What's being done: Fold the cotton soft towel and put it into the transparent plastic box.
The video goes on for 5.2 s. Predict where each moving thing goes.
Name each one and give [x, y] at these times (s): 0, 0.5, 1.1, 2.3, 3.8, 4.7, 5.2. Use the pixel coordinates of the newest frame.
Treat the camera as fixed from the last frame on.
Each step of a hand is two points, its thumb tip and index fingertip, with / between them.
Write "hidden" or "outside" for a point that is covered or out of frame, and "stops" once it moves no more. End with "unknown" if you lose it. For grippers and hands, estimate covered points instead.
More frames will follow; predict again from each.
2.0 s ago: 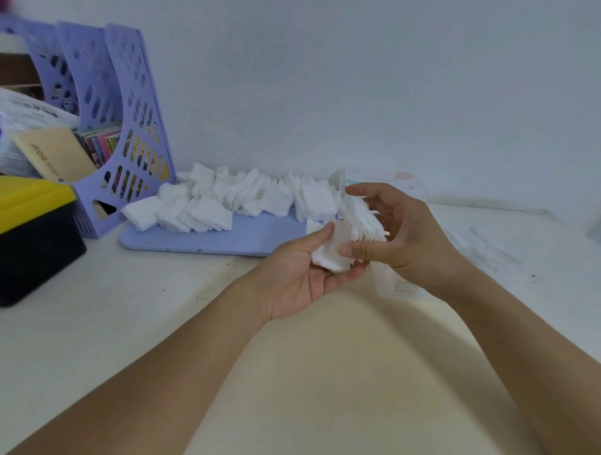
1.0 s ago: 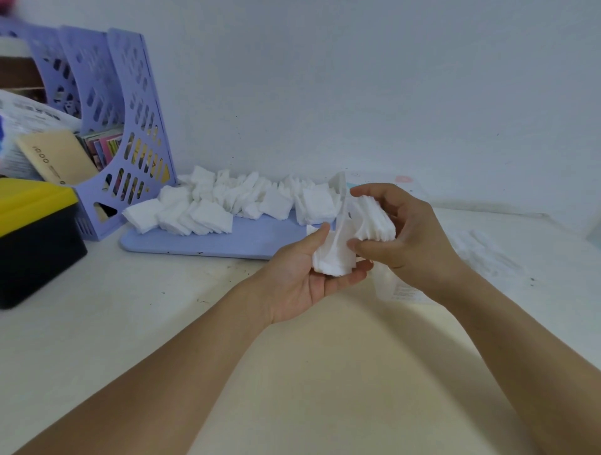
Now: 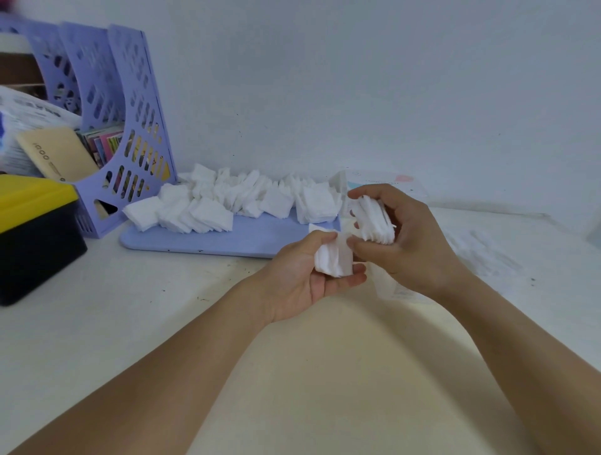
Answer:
stack of white cotton pads: [351, 236] [346, 243] [349, 241] [340, 248] [333, 249] [387, 247] [443, 257]
left hand: [338, 235]/[356, 246] [325, 222]/[355, 234] [350, 242]/[366, 239] [340, 236]/[368, 238] [353, 230]/[372, 233] [393, 264]/[427, 249] [438, 275]/[422, 229]
right hand: [350, 243]/[351, 200] [338, 259]/[337, 208] [351, 246]/[343, 207] [333, 267]/[323, 212] [322, 292]/[324, 198] [391, 235]/[365, 208] [430, 243]/[452, 240]

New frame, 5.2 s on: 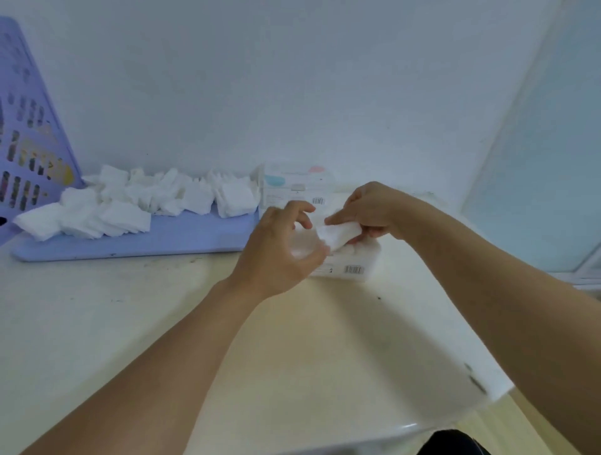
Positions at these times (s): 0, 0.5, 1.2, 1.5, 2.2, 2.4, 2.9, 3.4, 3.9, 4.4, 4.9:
stack of white cotton pads: [336, 235] [328, 245] [326, 255] hidden hidden hidden hidden hidden hidden hidden hidden
stack of white cotton pads: [120, 218] [120, 218] [120, 218] [120, 218] [111, 216] [102, 217] [94, 216] [121, 187] [244, 214] [253, 204] [251, 214]
left hand: [329, 249]/[315, 213] [328, 253]/[313, 230] [327, 261]/[320, 252] [317, 257]/[307, 258] [58, 229]/[12, 197] [61, 233]/[26, 206] [56, 231]/[38, 209] [89, 179]/[90, 178] [249, 209]/[240, 192] [236, 215]/[248, 207] [237, 211]/[251, 204]
right hand: [324, 223]/[343, 220] [324, 243]/[341, 230] [313, 231]/[333, 259] [294, 233]/[309, 268] [107, 240]/[136, 210] [101, 240]/[130, 213] [105, 225]/[128, 215] [140, 194]/[133, 184] [257, 202]/[249, 204] [274, 192]/[272, 189] [264, 203]/[272, 205]

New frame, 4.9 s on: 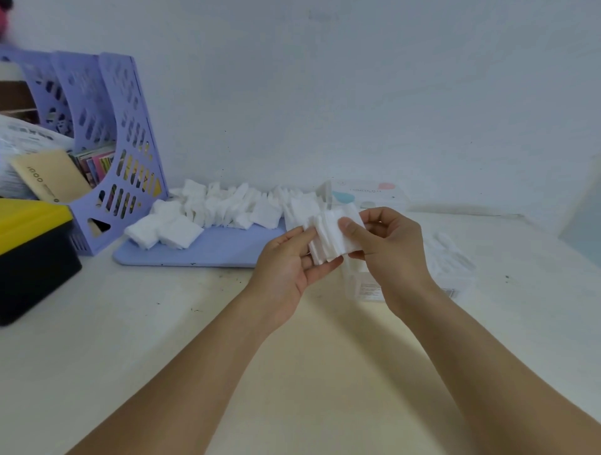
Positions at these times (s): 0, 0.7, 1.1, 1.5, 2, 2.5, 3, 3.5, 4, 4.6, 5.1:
stack of white cotton pads: [333, 234] [333, 240] [337, 237] [335, 244] [339, 240] [338, 250] [345, 245] [348, 235] [359, 222] [344, 243] [400, 228]
left hand: [315, 229]/[328, 222] [322, 234]/[335, 232] [323, 234]/[336, 226] [316, 233]/[334, 230] [314, 235]/[332, 232] [321, 247]/[341, 241] [336, 266]/[343, 240] [337, 260]/[346, 236] [329, 258]/[337, 237] [337, 246]/[347, 228] [396, 229]/[377, 195]
right hand: [344, 221]/[353, 224] [348, 218]/[347, 213] [343, 219]/[347, 221] [335, 247]/[330, 225] [347, 233]/[349, 223] [344, 241]/[341, 236] [350, 237]/[348, 232] [360, 228]/[354, 225] [381, 204]/[375, 201] [349, 231]/[347, 210] [393, 223]/[394, 219]

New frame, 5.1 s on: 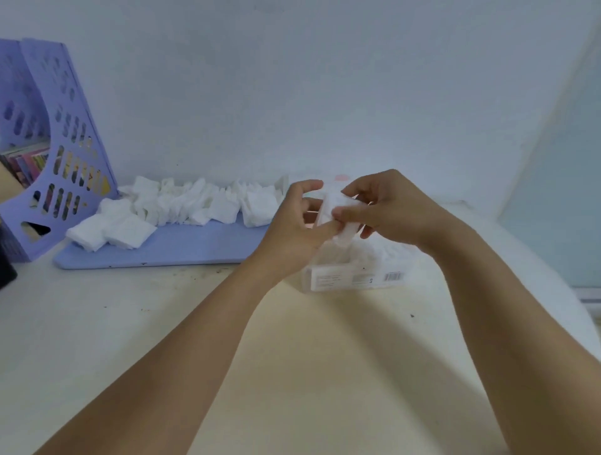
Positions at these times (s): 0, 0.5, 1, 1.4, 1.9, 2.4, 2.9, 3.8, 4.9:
stack of white cotton pads: [338, 218] [345, 259] [334, 261] hidden hidden hidden hidden hidden hidden
stack of white cotton pads: [112, 232] [112, 232] [112, 232] [112, 232] [112, 232] [111, 231] [121, 232] [295, 233] [300, 243]
left hand: [342, 219]/[324, 187] [335, 272]/[327, 268] [335, 272]/[335, 257] [331, 278]/[312, 272] [91, 222]/[63, 214] [106, 236]/[97, 232] [115, 235]/[111, 235] [292, 234]/[283, 219] [287, 230]/[301, 228]
right hand: [337, 213]/[339, 210] [341, 252]/[359, 243] [326, 247]/[330, 240] [319, 252]/[339, 266] [164, 240]/[158, 239] [133, 233]/[135, 238] [139, 246]/[139, 228] [301, 244]/[294, 221] [306, 247]/[302, 227]

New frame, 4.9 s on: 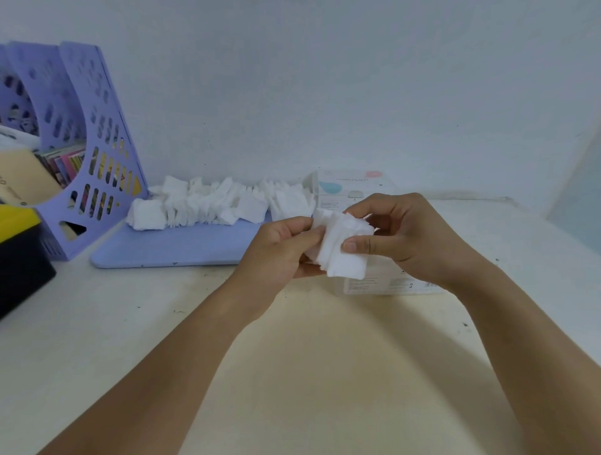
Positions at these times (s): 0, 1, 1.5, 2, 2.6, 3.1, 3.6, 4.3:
stack of white cotton pads: [340, 243] [340, 242] [347, 240] [347, 242] [354, 250] [356, 247] [353, 252] [351, 256]
left hand: [324, 229]/[339, 227] [327, 225]/[340, 230] [322, 226]/[338, 224] [325, 231]/[344, 229] [338, 238]/[346, 234] [334, 240]/[345, 231] [331, 240]/[346, 240] [332, 244]/[348, 243]
right hand: [346, 247]/[342, 225] [339, 240]/[346, 214] [357, 226]/[360, 219] [352, 226]/[353, 221] [354, 235]/[346, 238] [353, 230]/[348, 229] [349, 245]/[338, 231] [352, 238]/[349, 242]

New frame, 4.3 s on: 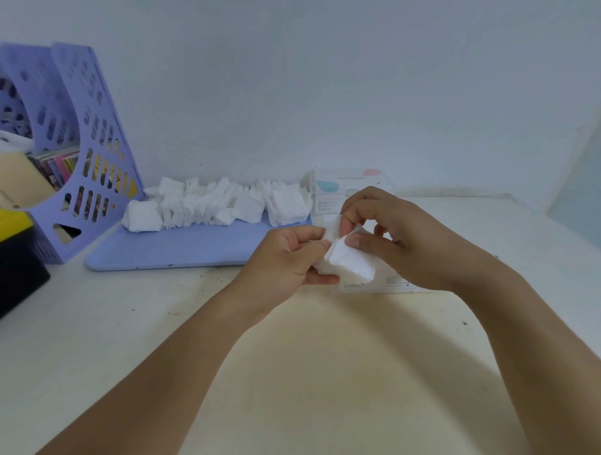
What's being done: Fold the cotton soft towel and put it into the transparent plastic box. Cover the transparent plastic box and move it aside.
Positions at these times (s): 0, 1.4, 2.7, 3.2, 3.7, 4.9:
stack of white cotton pads: [347, 255] [380, 209] [350, 255] hidden hidden hidden
transparent plastic box with hinged lid: [390, 261] [390, 261] [390, 261] [376, 262] [379, 261] [384, 257]
left hand: [328, 243]/[344, 242] [350, 202]/[340, 175] [335, 225]/[326, 216] [353, 230]/[344, 194] [351, 220]/[343, 198] [310, 177]/[319, 186]
right hand: [348, 237]/[345, 240] [378, 187]/[388, 199] [384, 191]/[384, 205] [377, 216]/[395, 206] [395, 180]/[390, 190] [437, 168]/[410, 184]

